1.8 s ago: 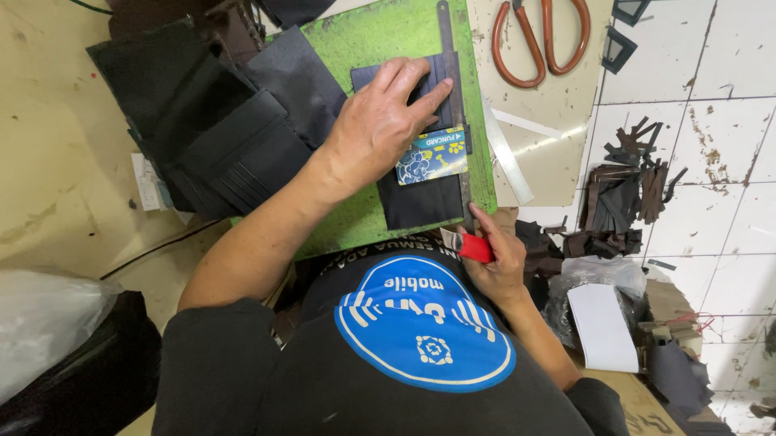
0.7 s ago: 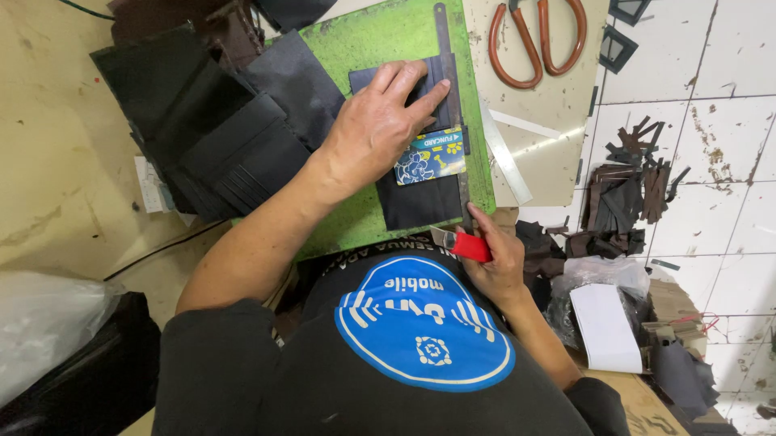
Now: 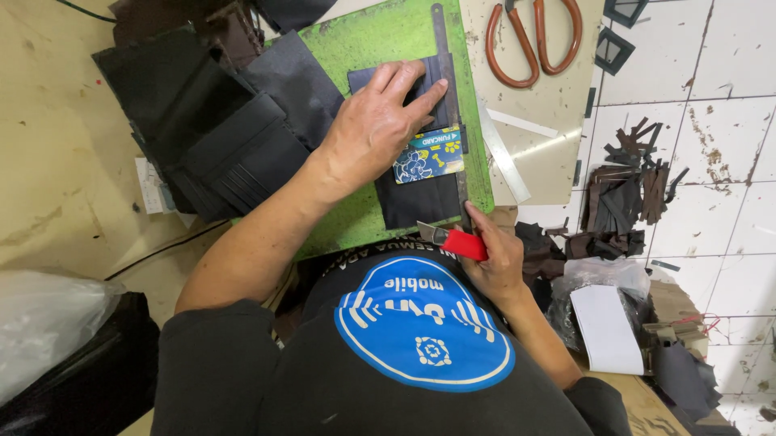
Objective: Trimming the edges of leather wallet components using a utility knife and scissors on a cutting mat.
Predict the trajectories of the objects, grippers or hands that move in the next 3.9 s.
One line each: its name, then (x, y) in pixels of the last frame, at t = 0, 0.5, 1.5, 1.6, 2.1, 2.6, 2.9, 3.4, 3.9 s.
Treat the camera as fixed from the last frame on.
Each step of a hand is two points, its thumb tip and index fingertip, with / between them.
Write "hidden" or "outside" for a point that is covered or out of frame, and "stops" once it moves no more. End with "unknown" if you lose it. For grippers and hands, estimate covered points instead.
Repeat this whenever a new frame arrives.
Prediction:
red utility knife: (460, 242) (457, 242) (452, 242) (452, 242) (450, 241) (480, 235) (526, 176) (467, 106) (467, 146)
left hand: (427, 112)/(441, 81) (427, 113)/(441, 81) (440, 134)/(441, 83) (441, 135)/(441, 83) (452, 153)/(445, 85) (453, 154)/(448, 96) stops
right hand: (458, 242)/(471, 207) (456, 240)/(469, 206) (459, 238)/(467, 208) (459, 238)/(467, 208) (462, 241)/(466, 209) (471, 237)/(478, 208) (503, 207)/(536, 165) (461, 145)/(480, 96) (460, 191)/(477, 145)

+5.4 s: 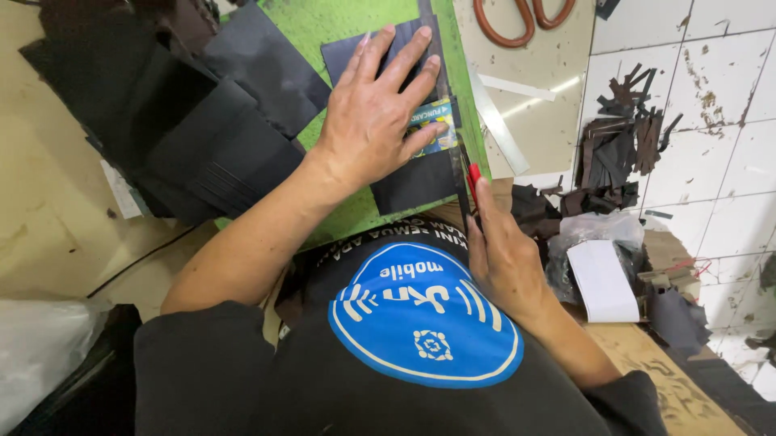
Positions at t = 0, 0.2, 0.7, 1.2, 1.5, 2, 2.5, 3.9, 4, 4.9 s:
red utility knife: (473, 179) (492, 177) (454, 62) (472, 173) (492, 193) (553, 193) (573, 186) hidden hidden hidden
metal ruler with blue card attached: (444, 124) (442, 123) (435, 124) (443, 126) (430, 128) (466, 148) (475, 118) (327, 73) stops
orange-handled scissors: (521, 12) (521, 12) (521, 12) (521, 12) (521, 12) (521, 12) (521, 12) (527, 38) (531, 131) (479, 290)
black leather wallet panel: (395, 125) (394, 126) (392, 126) (394, 127) (403, 135) (418, 149) (392, 213) (396, 219) (397, 214) (411, 219)
left hand: (445, 126)/(436, 63) (443, 127)/(436, 63) (443, 125)/(433, 62) (443, 126)/(433, 61) (420, 97)/(388, 11) (380, 112)/(364, 84) (295, 193)/(288, 155) (397, 184)/(422, 129) (394, 174)/(417, 130) (416, 169)/(443, 138)
right hand: (469, 225)/(482, 186) (491, 221)/(506, 168) (453, 115)/(465, 52) (469, 220)/(482, 175) (460, 206)/(504, 178) (506, 203)/(559, 173) (510, 195)/(551, 168) (523, 46)/outside (510, 137)/(542, 49) (472, 294)/(461, 253)

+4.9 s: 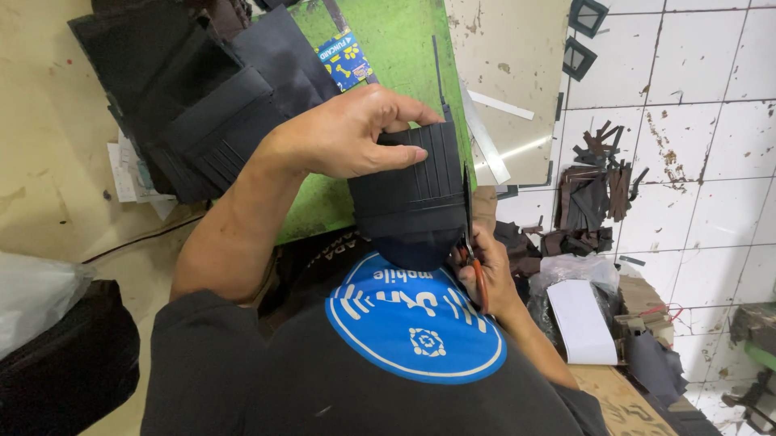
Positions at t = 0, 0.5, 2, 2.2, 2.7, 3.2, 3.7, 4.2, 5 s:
orange-handled scissors: (472, 248) (468, 249) (469, 249) (468, 250) (466, 251) (467, 253) (468, 252) (467, 253) (508, 201)
black leather wallet panel: (411, 196) (411, 198) (411, 208) (410, 209) (410, 209) (410, 210) (411, 214) (410, 214) (396, 198)
left hand: (419, 148)/(443, 125) (415, 150)/(439, 124) (420, 160)/(447, 136) (420, 162)/(444, 134) (421, 164)/(446, 134) (421, 166)/(446, 136) (421, 168)/(450, 143) (421, 167)/(449, 143) (392, 154)/(415, 120)
right hand: (462, 277)/(453, 245) (459, 269)/(450, 239) (466, 269)/(448, 236) (463, 269)/(450, 239) (461, 273)/(449, 239) (458, 272)/(449, 236) (460, 268)/(446, 232) (459, 265)/(445, 231) (489, 216)/(498, 203)

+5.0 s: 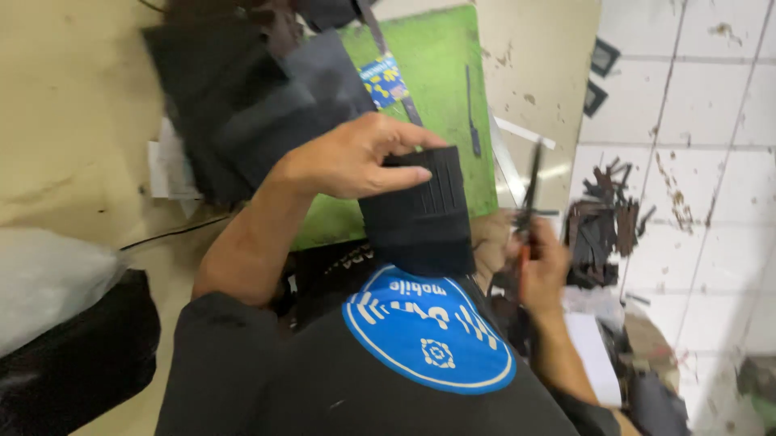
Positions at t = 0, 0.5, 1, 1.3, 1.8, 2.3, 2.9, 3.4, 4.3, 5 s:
red utility knife: hidden (421, 177) (421, 177) (421, 177) (421, 177) (467, 150) (521, 214) (546, 235) (474, 226) (475, 226)
metal ruler with blue card attached: (388, 81) (388, 81) (388, 81) (388, 81) (388, 81) (397, 83) (469, 138) (527, 154) (455, 148) (455, 146)
orange-handled scissors: (526, 224) (554, 61) (540, 56) stops
black leather wallet panel: (420, 213) outside (334, 13) stops
black leather wallet panel: (273, 127) (273, 127) (273, 127) (273, 127) (278, 136) (254, 178) (390, 180) (416, 165) (419, 149) (419, 149)
thin black leather strip: (470, 115) (470, 115) (470, 115) (477, 121) (503, 151) (529, 183) stops
left hand: (426, 170)/(449, 141) outside (249, 56)/(229, 19) (240, 157)/(186, 129) (301, 187)/(237, 176) (233, 193)/(171, 180) (440, 128)/(441, 128) (465, 98)/(464, 92) (447, 115)/(448, 80) (443, 110)/(458, 84)
right hand: (506, 238)/(515, 226) (545, 85)/(560, 58) (475, 117)/(501, 105) (498, 143)/(506, 141) (475, 192)/(489, 179) (457, 170)/(490, 166) (503, 232)/(509, 224) (526, 234)/(547, 210) (463, 229)/(479, 203) (462, 227)/(477, 200)

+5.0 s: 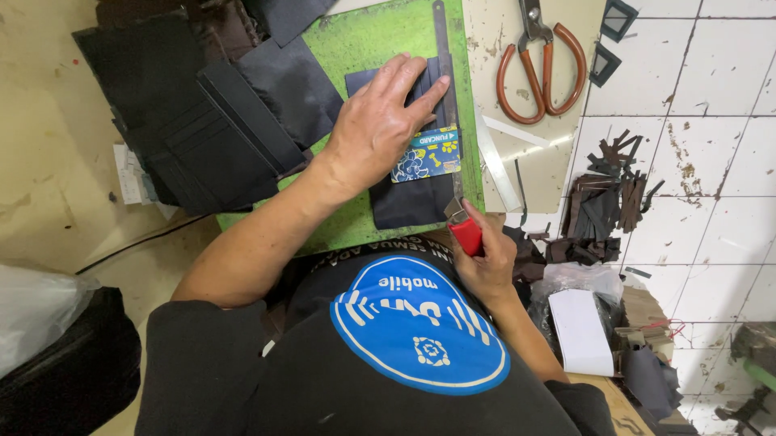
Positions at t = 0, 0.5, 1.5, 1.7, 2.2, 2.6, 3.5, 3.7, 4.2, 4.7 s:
left hand: (427, 108)/(443, 79) (431, 114)/(442, 80) (430, 113)/(443, 79) (430, 114)/(443, 79) (430, 113)/(443, 78) (435, 116)/(444, 79) (450, 151)/(444, 81) stops
right hand: (450, 233)/(466, 205) (451, 233)/(466, 205) (454, 234)/(465, 204) (457, 235)/(465, 204) (460, 237)/(465, 204) stops

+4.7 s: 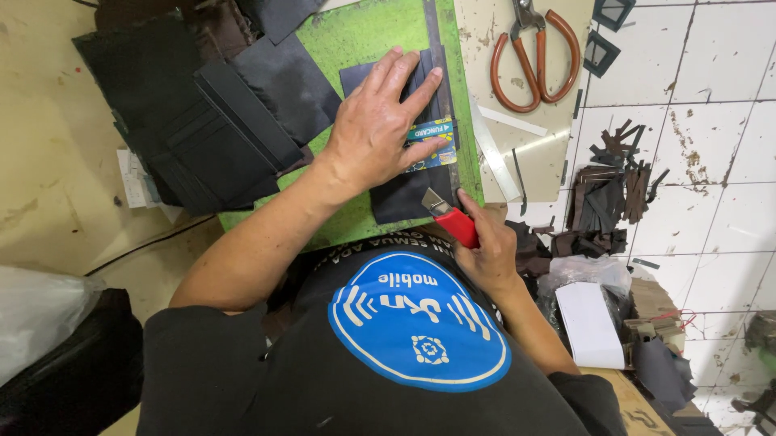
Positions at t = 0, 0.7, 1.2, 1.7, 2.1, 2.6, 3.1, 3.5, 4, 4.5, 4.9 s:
red utility knife: (453, 222) (517, 177) (465, 101) (461, 100) (476, 204) (464, 95) (469, 171) (506, 171) (460, 97) (497, 213) (519, 223)
black leather wallet panel: (399, 143) (401, 139) (401, 139) (400, 139) (402, 136) (400, 140) (401, 141) (400, 140) (398, 140) (399, 144) (417, 158)
left hand: (444, 142)/(438, 71) (448, 142)/(441, 70) (449, 143)/(440, 70) (447, 144)/(441, 71) (449, 143)/(443, 71) (447, 142)/(440, 71) (448, 144)/(442, 72) (447, 144)/(440, 72) (446, 142)/(440, 73) (445, 135)/(435, 68) (413, 118)/(394, 68)
right hand: (463, 233)/(463, 196) (499, 201)/(526, 158) (461, 143)/(480, 97) (459, 148)/(473, 98) (472, 254)/(486, 211) (464, 138)/(479, 85) (463, 216)/(477, 174) (496, 216)/(513, 168) (458, 138)/(470, 85) (480, 240)/(502, 206) (490, 228)/(524, 203)

